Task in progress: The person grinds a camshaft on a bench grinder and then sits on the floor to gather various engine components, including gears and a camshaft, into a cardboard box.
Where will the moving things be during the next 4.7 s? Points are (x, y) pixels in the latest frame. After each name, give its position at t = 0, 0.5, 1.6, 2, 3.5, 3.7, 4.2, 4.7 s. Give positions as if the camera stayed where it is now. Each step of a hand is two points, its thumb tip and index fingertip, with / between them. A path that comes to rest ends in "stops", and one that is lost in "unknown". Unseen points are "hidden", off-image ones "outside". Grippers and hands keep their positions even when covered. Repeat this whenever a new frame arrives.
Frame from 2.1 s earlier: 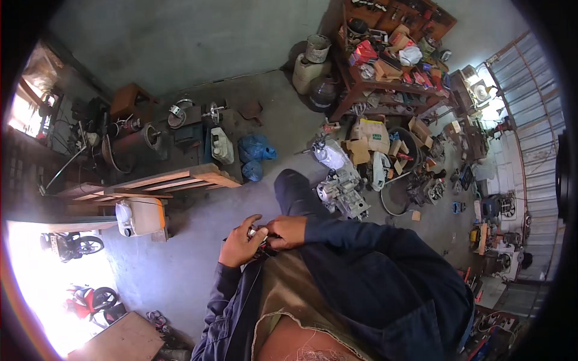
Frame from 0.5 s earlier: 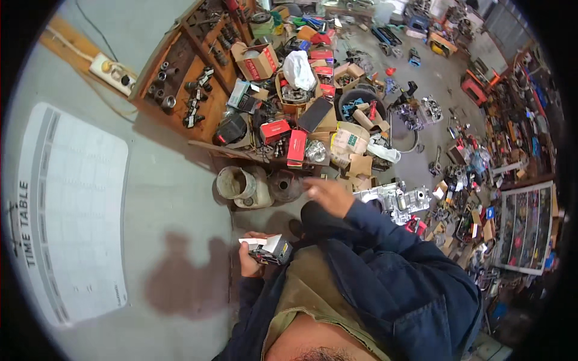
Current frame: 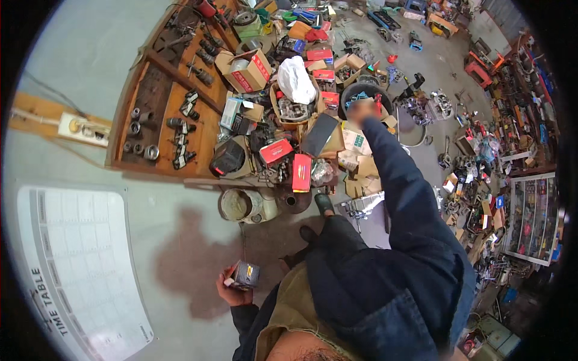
red and black parts box: (243, 275) (252, 271) (240, 266) (234, 270) (236, 283) (237, 285) (234, 286) (248, 261)
red and black parts box: (330, 98) (330, 101) (244, 235) (233, 241) (237, 255) (237, 261) (228, 278) (257, 216)
left hand: (219, 277)/(230, 269) (235, 252)/(250, 255) (247, 239)/(245, 204) (238, 242)/(235, 208) (225, 263)/(233, 216) (227, 264)/(235, 219) (229, 267)/(231, 221) (241, 230)/(247, 205)
right hand: (345, 112)/(348, 103) (335, 111)/(339, 96) (268, 234)/(253, 210) (261, 237)/(241, 212) (264, 175)/(252, 194) (261, 191)/(252, 200) (232, 269)/(216, 240) (260, 229)/(248, 181)

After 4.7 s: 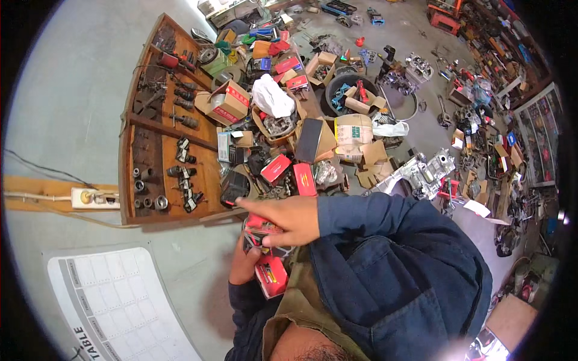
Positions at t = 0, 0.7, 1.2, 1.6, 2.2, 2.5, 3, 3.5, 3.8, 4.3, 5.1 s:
red and black parts box: (271, 275) (260, 273) (264, 269) (273, 254) (278, 247) (274, 275) (260, 296) (261, 300) (264, 304) (269, 306) (266, 309)
red and black parts box: (262, 231) (308, 102) stops
red and black parts box: (296, 82) (296, 82) (296, 82) (305, 72) (259, 163) (257, 191) (241, 222) (243, 229) (242, 235) (242, 244) (237, 252)
left hand: (254, 248)/(258, 224) (243, 257)/(255, 257) (243, 236)/(266, 232) (250, 210)/(280, 206) (269, 170)/(242, 165) (267, 206)/(236, 191) (257, 243)/(225, 213) (254, 250)/(224, 219) (249, 254)/(226, 222) (241, 260)/(229, 228) (236, 266)/(223, 236)
right hand: (271, 242)/(249, 202) (317, 114)/(314, 102) (306, 92)/(305, 80) (314, 82)/(311, 69) (269, 146)/(259, 147) (246, 145)/(260, 160) (224, 153)/(234, 179) (222, 164)/(230, 187) (222, 176)/(234, 194) (227, 200)/(229, 203) (223, 208)/(222, 211)

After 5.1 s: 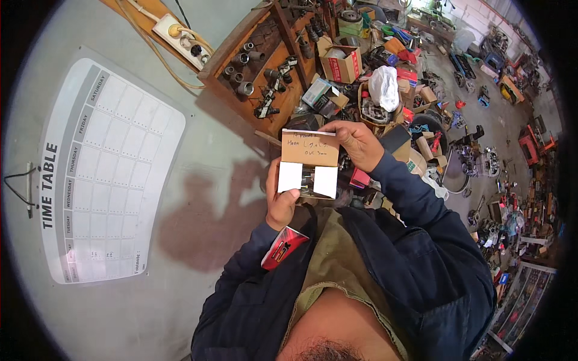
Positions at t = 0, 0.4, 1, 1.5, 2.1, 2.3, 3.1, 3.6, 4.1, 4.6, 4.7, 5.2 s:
red and black parts box: (284, 248) (284, 250) (284, 256) (281, 256) (273, 249) (288, 240) (353, 198) (346, 188) (348, 172) (348, 170) (347, 170) (351, 167)
red and black parts box: (308, 178) (308, 181) (307, 190) (304, 188) (320, 190) (341, 173) (379, 137) (410, 94) (404, 92) stops
shiny red box with holographic flaps: (406, 75) (406, 75) (406, 75) (406, 75) (406, 75) (406, 75) (406, 75) (406, 75) (407, 74) (403, 75) (407, 75) (418, 88)
left hand: (294, 189)/(293, 155) (275, 193)/(285, 159) (282, 211)/(281, 164) (291, 183)/(297, 167) (308, 186)/(313, 169) (327, 183)/(328, 158) (365, 135)/(355, 128) (361, 149)/(354, 147) (360, 144)/(353, 146) (362, 144)/(356, 145) (362, 143)/(355, 143) (372, 125)/(355, 111)
right hand: (336, 131)/(319, 134) (342, 130)/(319, 135) (346, 134)/(317, 142) (313, 186)/(299, 165) (323, 209)/(318, 182) (342, 190)/(334, 164) (379, 156)/(375, 121) (411, 108)/(412, 93) (402, 93)/(401, 85) (407, 91)/(410, 80) (410, 90)/(416, 81) (412, 124)/(419, 105)

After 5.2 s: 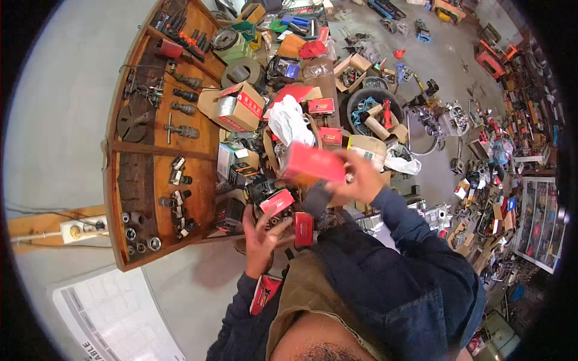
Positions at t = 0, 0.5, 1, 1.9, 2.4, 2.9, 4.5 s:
red and black parts box: (265, 294) (251, 323) (248, 338) (251, 346) (251, 350) (253, 343) (257, 347)
shiny red box with holographic flaps: (313, 166) (245, 291) (248, 325) (250, 332) (248, 335) (248, 327) (254, 330)
left hand: (273, 236)/(257, 206) (255, 276)/(230, 245) (248, 302)/(237, 274) (241, 317)/(237, 290) (230, 330)/(230, 289) (225, 322)/(228, 279) (241, 319)/(232, 286)
right hand: (331, 186)/(335, 152) (272, 278)/(257, 265) (264, 296)/(267, 283) (259, 286)/(269, 280) (255, 282)/(268, 280) (250, 281)/(262, 270) (260, 294)/(267, 276)

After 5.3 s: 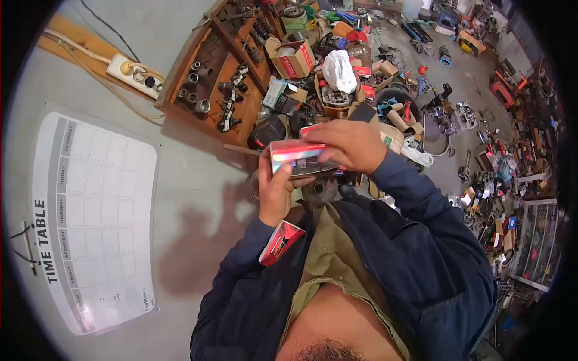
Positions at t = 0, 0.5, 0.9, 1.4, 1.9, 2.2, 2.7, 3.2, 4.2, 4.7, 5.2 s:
red and black parts box: (281, 243) (280, 237) (294, 218) (304, 206) (314, 193) (314, 183) (313, 187) (316, 186) (313, 183) (312, 179) (312, 176)
red and black parts box: (368, 92) (368, 92) (368, 92) (368, 92) (368, 92) (363, 92) (366, 63) (356, 67) stops
shiny red box with holographic flaps: (301, 157) (305, 152) (334, 132) (381, 64) (367, 61) (367, 60) (367, 60) (367, 60) (364, 58) (355, 59) (358, 60)
left hand: (287, 166)/(280, 143) (284, 165)/(289, 142) (305, 137)/(307, 128) (299, 151)/(302, 151) (306, 148)/(307, 154) (307, 142)/(307, 149) (307, 145)/(308, 149) (311, 143)/(311, 147) (312, 140)/(311, 143) (313, 139)/(312, 146) (320, 142)/(319, 148)
right hand: (320, 152)/(311, 133) (320, 173)/(304, 152) (341, 152)/(339, 110) (381, 75)/(388, 63) (370, 72)/(374, 62) (365, 109)/(369, 94) (372, 80)/(371, 65) (363, 84)/(356, 64) (365, 64)/(364, 56) (358, 68)/(358, 57) (362, 67)/(362, 62)

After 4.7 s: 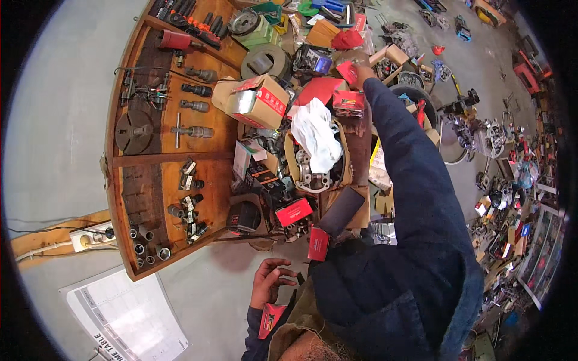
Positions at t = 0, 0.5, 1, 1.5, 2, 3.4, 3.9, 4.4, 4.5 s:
red and black parts box: (271, 319) (273, 314) (274, 318) (274, 324) (273, 331) (278, 336) (285, 355) outside outside
red and black parts box: (349, 101) (349, 101) (349, 101) (349, 101) (371, 131) (323, 206) hidden hidden hidden
shiny red box with holographic flaps: (349, 73) (353, 73) (372, 85) (348, 85) (357, 92) (357, 92) hidden hidden hidden
left hand: (276, 269)/(281, 262) (285, 266)/(290, 259) (281, 270)/(286, 264) (277, 276)/(282, 267) (272, 286)/(276, 275) (261, 304)/(265, 296) (274, 312)/(273, 302) (265, 360)/(263, 352) outside/(263, 356)
right hand: (355, 84)/(354, 65) (361, 79)/(360, 69) (376, 90)/(377, 78) (361, 107)/(355, 78) (377, 143)/(379, 119) (275, 316)/(262, 304) (294, 357)/(277, 354) outside outside

